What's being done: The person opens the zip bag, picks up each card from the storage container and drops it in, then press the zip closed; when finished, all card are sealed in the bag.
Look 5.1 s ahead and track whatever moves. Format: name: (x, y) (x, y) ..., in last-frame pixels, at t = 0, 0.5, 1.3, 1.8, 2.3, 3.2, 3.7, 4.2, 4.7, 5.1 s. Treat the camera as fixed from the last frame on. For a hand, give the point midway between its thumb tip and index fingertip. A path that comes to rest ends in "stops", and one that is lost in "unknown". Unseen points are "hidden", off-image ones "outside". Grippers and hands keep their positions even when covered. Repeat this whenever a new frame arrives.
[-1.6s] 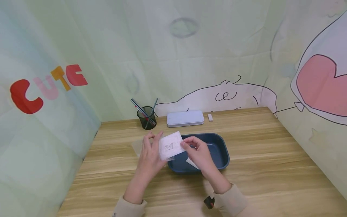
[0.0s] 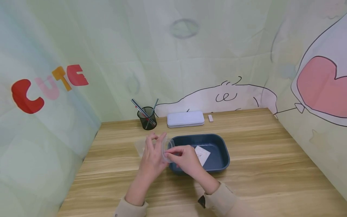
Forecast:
white butterfly card: (202, 156) (202, 156) (202, 156) (197, 158) (197, 159) (198, 157) (197, 155) (195, 151) (192, 140) (190, 137)
right hand: (159, 153) (162, 151) (193, 151) (196, 153) (196, 154) (196, 150) (194, 145) (193, 142) (195, 136) (195, 135)

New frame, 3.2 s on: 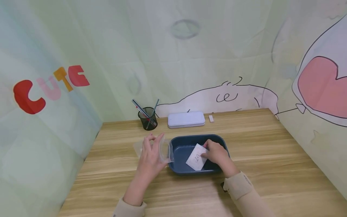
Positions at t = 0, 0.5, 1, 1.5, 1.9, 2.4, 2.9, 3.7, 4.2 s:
white butterfly card: (197, 157) (195, 155) (193, 150) (191, 140) (188, 137) (182, 143) (177, 146) (171, 151) hidden
right hand: (196, 150) (194, 145) (194, 142) (195, 136) (195, 136) (189, 141) (181, 144) (168, 150) (164, 153)

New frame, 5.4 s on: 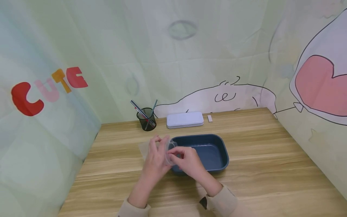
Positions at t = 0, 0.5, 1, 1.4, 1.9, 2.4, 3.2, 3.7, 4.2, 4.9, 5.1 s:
clear plastic zip bag: (159, 151) (162, 147) (165, 146) (169, 148) (184, 160) (186, 158) (189, 156) (189, 155) (187, 156) (186, 156) (184, 157)
left hand: (165, 147) (164, 143) (163, 140) (163, 141) (171, 145) (178, 142) (180, 142) (174, 142) (165, 143) (160, 143) (158, 142)
right hand: (162, 153) (165, 148) (164, 146) (172, 142) (180, 143) (181, 142) (182, 141) (184, 140) (192, 141) (198, 141) (197, 142)

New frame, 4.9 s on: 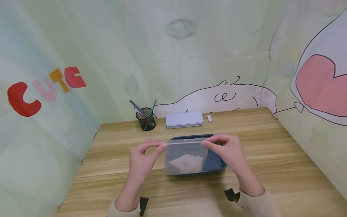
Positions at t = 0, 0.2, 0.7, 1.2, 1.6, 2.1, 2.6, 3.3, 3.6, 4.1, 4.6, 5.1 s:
clear plastic zip bag: (185, 157) (183, 158) (177, 159) (165, 161) (156, 162) (147, 162) (146, 162) (147, 165) (147, 166) (147, 167) (148, 170) (148, 171)
left hand: (159, 144) (156, 143) (150, 144) (142, 143) (131, 139) (123, 139) (125, 142) (129, 146) (130, 148) (130, 149) (131, 151) (131, 154)
right hand: (197, 142) (197, 143) (192, 144) (179, 144) (164, 152) (160, 174) (159, 180) (159, 178) (158, 179) (157, 180) (159, 182) (158, 185)

